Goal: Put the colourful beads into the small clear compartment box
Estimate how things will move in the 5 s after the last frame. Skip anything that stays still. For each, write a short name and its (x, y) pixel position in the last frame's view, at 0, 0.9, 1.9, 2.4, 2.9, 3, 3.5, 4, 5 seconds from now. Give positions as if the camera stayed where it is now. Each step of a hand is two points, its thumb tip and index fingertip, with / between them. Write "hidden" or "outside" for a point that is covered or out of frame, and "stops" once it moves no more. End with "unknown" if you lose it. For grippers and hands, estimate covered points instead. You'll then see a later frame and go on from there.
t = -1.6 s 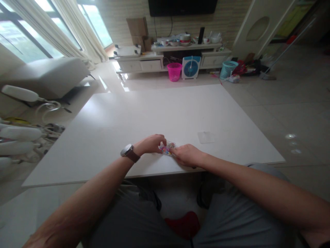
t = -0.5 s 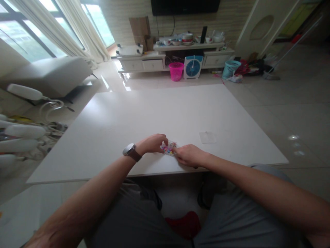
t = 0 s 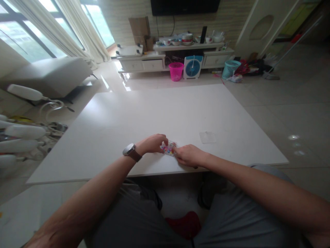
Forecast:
left hand: (164, 152)/(167, 148) (164, 152)/(167, 148) (165, 152)/(167, 148) (165, 152)/(167, 147) (153, 145)/(156, 144) (154, 148)/(156, 146) (154, 145)/(158, 143) (173, 147)/(175, 139) (166, 153)/(174, 140)
right hand: (178, 158)/(174, 152) (178, 158)/(173, 151) (178, 157)/(174, 152) (179, 157)/(175, 152) (179, 154)/(176, 150) (179, 154)/(176, 151) (179, 153)/(175, 150) (173, 151)/(171, 149) (176, 152)/(173, 151)

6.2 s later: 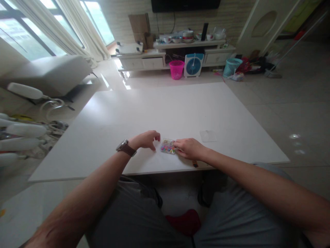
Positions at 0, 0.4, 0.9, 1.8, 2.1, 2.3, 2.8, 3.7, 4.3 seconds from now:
clear plastic lid: (208, 136) (208, 136) (208, 136) (201, 135) (195, 128) (179, 134) (172, 142) stops
left hand: (155, 150)/(159, 142) (152, 149)/(158, 148) (169, 147)/(173, 145) (167, 151)/(174, 139) (170, 152)/(174, 134) (172, 149)/(175, 133) (169, 149)/(171, 138) (167, 152)/(169, 143) (168, 152)/(169, 143)
right hand: (177, 150)/(177, 149) (177, 151)/(177, 150) (180, 146)/(178, 145) (203, 141)/(195, 132) (192, 135)/(188, 125) (186, 138)/(184, 128) (179, 149)/(175, 140) (178, 150)/(174, 142) (179, 150)/(174, 143)

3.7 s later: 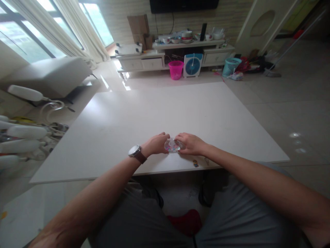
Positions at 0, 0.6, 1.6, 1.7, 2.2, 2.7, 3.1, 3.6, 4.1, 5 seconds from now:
left hand: (168, 152)/(170, 143) (169, 152)/(170, 143) (169, 152)/(169, 144) (169, 152)/(170, 144) (169, 152)/(170, 144) (169, 152)/(169, 145) (169, 152)/(170, 145) (169, 153)/(170, 144) (169, 153)/(171, 143) (162, 144)/(167, 136)
right hand: (179, 151)/(175, 143) (180, 151)/(175, 143) (180, 150)/(175, 143) (180, 150)/(175, 143) (180, 151)/(175, 144) (180, 151)/(175, 144) (179, 152)/(175, 144) (179, 152)/(176, 145) (178, 151)/(177, 145) (180, 152)/(177, 150)

